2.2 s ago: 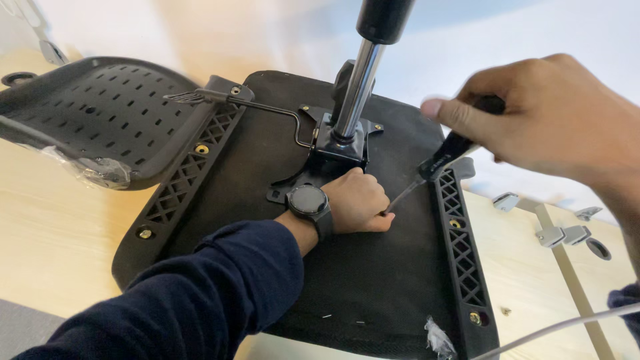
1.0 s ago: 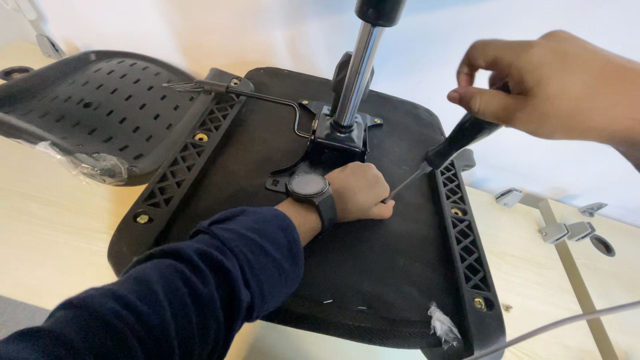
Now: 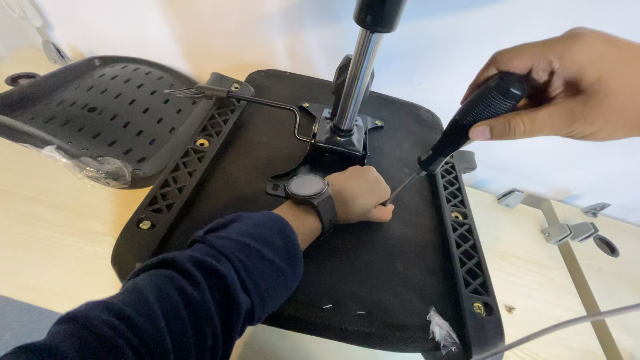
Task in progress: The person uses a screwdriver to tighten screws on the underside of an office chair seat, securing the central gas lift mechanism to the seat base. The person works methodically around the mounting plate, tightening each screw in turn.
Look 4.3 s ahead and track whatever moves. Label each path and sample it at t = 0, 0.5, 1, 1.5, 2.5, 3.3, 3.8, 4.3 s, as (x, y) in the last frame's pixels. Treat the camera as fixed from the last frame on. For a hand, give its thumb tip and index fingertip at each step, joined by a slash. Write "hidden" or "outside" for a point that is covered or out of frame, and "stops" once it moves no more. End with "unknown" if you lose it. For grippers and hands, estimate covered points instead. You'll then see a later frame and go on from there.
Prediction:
black-handled screwdriver: (453, 139) (451, 138) (442, 135) (444, 141) (454, 150) (453, 146) (457, 156) (442, 140)
left hand: (394, 211)/(369, 210) (392, 219)/(365, 215) (390, 216)/(364, 212) (387, 222)/(366, 215) (382, 226)/(369, 216) (387, 221)/(373, 214) (381, 216)/(382, 209) (412, 180)/(405, 186)
right hand: (482, 135)/(474, 114) (464, 113)/(468, 102) (445, 92)/(462, 100) (452, 108)/(472, 110) (464, 136)/(481, 121) (476, 120)/(470, 102) (451, 127)/(478, 105) (448, 111)/(447, 108)

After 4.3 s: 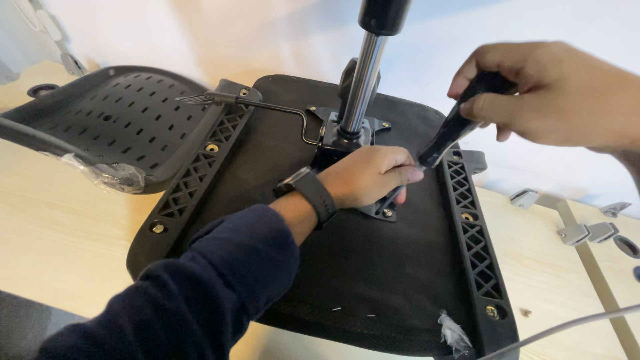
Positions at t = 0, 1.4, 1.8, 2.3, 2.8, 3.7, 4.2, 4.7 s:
black-handled screwdriver: (447, 135) (550, 216) (582, 202) (551, 221) (544, 226) (500, 177) (482, 163) (479, 157)
left hand: (419, 176)/(412, 183) (394, 222)/(379, 209) (391, 215)/(381, 215) (399, 223)/(376, 216) (387, 217)/(370, 217) (394, 217)/(375, 215) stops
right hand: (452, 105)/(451, 102) (626, 190)/(622, 208) outside outside/(627, 219) (637, 209)/(614, 220) (542, 130)/(531, 147) (511, 109)/(506, 127) (506, 103)/(504, 119)

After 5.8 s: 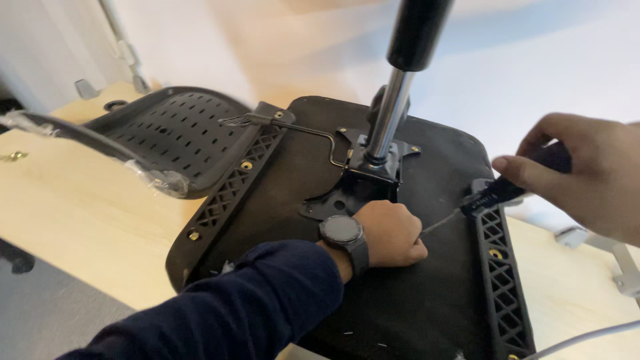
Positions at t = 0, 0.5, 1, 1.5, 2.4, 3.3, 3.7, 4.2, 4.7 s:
black-handled screwdriver: (495, 194) (506, 203) (500, 200) (489, 194) (493, 192) (487, 183) (473, 187) (480, 181) (486, 189)
left hand: (418, 243)/(398, 245) (417, 245)/(398, 250) (421, 242)/(403, 247) (414, 243)/(396, 244) (418, 238)/(399, 240) (401, 241)/(412, 227) (407, 247)/(407, 232) (411, 247)/(406, 234) (412, 249)/(406, 236)
right hand: (506, 172)/(538, 169) (531, 166)/(546, 177) (513, 191)/(526, 160) (492, 175)/(516, 150) (502, 175)/(530, 165) (501, 145)/(527, 151) (477, 163)/(482, 153) (489, 152)/(523, 154) (502, 158)/(525, 152)

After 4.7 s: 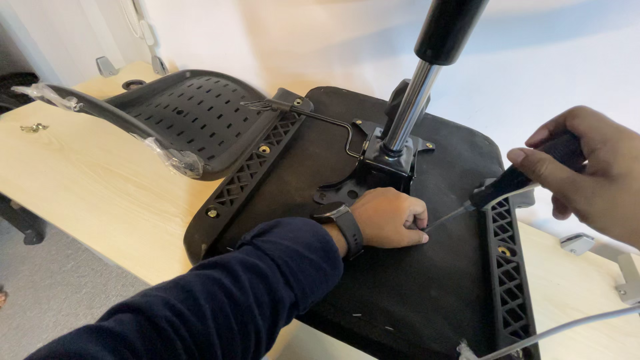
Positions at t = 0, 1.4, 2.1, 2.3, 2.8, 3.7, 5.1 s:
black-handled screwdriver: (504, 185) (507, 184) (497, 184) (496, 184) (501, 200) (498, 106) (474, 104)
right hand: (523, 154)/(546, 150) (521, 150)/(559, 157) (520, 146)/(546, 136) (522, 153)/(553, 130) (526, 165)/(564, 147) (526, 65)/(534, 80) (485, 76)/(498, 83)

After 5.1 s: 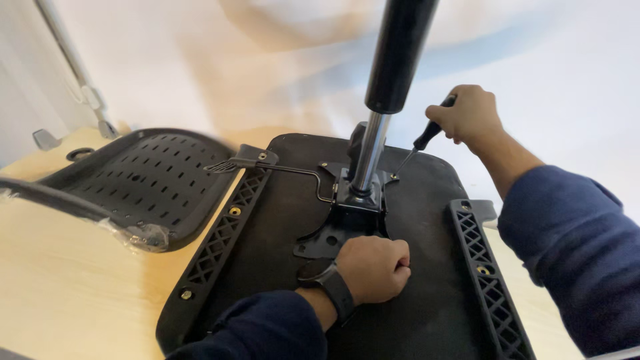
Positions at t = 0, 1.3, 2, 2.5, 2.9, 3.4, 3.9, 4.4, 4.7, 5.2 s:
black-handled screwdriver: (427, 136) (422, 136) (436, 140) (433, 129) (430, 134) (415, 128) (431, 132) (418, 125) (427, 124) (413, 129)
left hand: (407, 271)/(401, 269) (414, 276)/(404, 265) (397, 156)/(384, 156) (394, 161)/(381, 167) (389, 158)/(379, 163) (389, 160)/(380, 163) (386, 160)/(379, 163) (386, 160)/(378, 164) (387, 160)/(377, 164) (383, 157)/(376, 159)
right hand: (432, 111)/(444, 116) (424, 111)/(445, 113) (440, 119)/(468, 125) (430, 107)/(465, 118) (440, 110)/(456, 119) (415, 108)/(443, 108) (444, 101)/(462, 113) (414, 102)/(439, 103) (428, 91)/(448, 100) (411, 112)/(416, 86)

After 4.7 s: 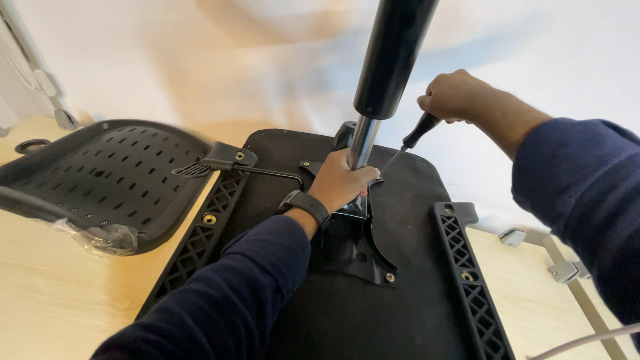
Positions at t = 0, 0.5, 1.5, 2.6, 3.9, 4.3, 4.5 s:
black-handled screwdriver: (416, 134) (403, 139) (417, 139) (412, 137) (454, 216) (443, 218) (443, 217)
left hand: (377, 170)/(367, 174) (373, 167)/(366, 168) (378, 169)/(366, 172) (380, 170)/(369, 171) (393, 293)/(376, 260) (393, 288)/(382, 279) (395, 287)/(383, 277)
right hand: (419, 101)/(437, 111) (403, 122)/(408, 95) (420, 116)/(431, 109) (415, 114)/(426, 107) (457, 175)/(472, 195) (451, 175)/(470, 193) (449, 176)/(469, 193)

